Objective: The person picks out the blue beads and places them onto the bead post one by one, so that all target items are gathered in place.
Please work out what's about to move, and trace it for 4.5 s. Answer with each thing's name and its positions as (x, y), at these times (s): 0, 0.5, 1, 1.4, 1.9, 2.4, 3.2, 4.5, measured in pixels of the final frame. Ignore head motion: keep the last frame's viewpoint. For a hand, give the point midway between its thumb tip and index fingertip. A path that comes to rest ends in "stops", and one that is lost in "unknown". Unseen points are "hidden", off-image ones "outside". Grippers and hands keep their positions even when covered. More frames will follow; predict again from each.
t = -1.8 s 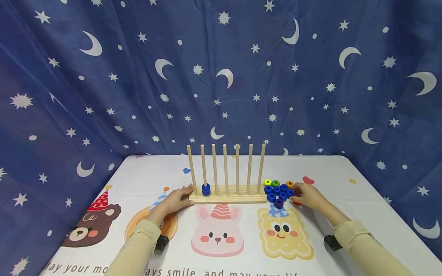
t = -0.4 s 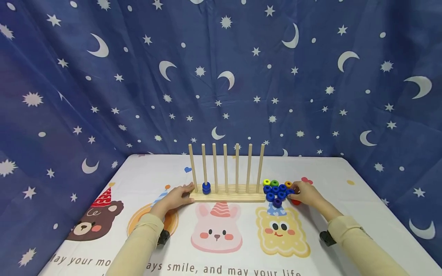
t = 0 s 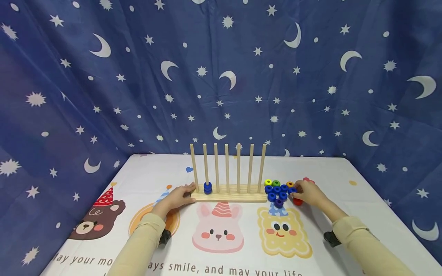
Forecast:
blue ring bead: (293, 190) (292, 189) (288, 191) (283, 194) (275, 195) (270, 199) (258, 200) (238, 193)
right hand: (292, 193) (291, 192) (286, 192) (281, 194) (273, 197) (267, 201) (256, 203) (236, 194)

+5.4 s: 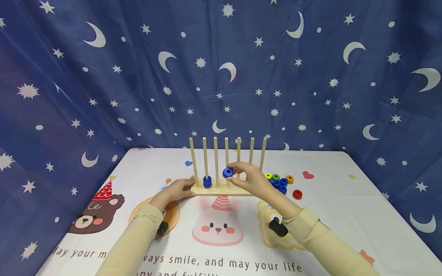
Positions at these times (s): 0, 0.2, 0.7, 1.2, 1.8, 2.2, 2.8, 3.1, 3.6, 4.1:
blue ring bead: (228, 172) (226, 169) (223, 162) (216, 154) (208, 140) (206, 135) (205, 134) (204, 136) (207, 176) (207, 176)
right hand: (226, 173) (225, 169) (222, 162) (214, 155) (207, 141) (204, 137) (203, 134) (203, 136) (202, 139) (203, 141)

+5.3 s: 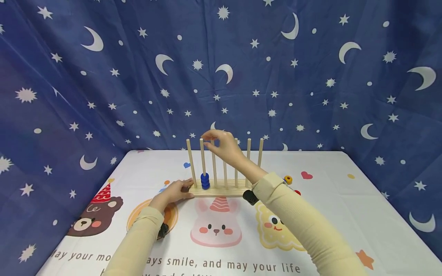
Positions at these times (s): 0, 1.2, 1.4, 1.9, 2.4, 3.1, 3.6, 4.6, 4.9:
right hand: (202, 141) (230, 160) (239, 162) (261, 171) (276, 179) (279, 186) (281, 189) (278, 192) (278, 191)

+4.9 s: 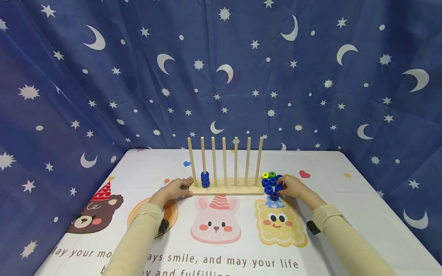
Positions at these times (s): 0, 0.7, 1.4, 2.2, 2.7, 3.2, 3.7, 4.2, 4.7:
blue ring bead: (279, 188) (280, 187) (278, 185) (260, 188) (247, 184) (237, 178) (226, 155) (218, 142) (211, 138)
right hand: (277, 190) (278, 190) (275, 189) (256, 189) (243, 184) (235, 179) (224, 157) (215, 144) (208, 139)

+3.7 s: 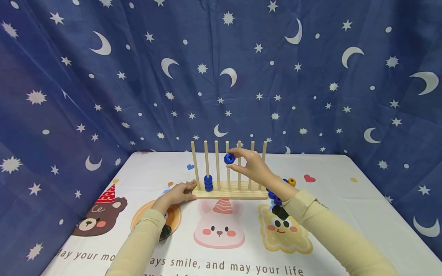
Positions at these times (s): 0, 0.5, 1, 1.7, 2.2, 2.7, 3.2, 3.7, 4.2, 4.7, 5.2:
blue ring bead: (229, 159) (221, 146) (214, 141) (206, 138) (205, 141) (208, 175) stops
right hand: (227, 160) (218, 147) (211, 142) (203, 138) (202, 141) (202, 142) (202, 141) (205, 135) (208, 138) (228, 147) (249, 163)

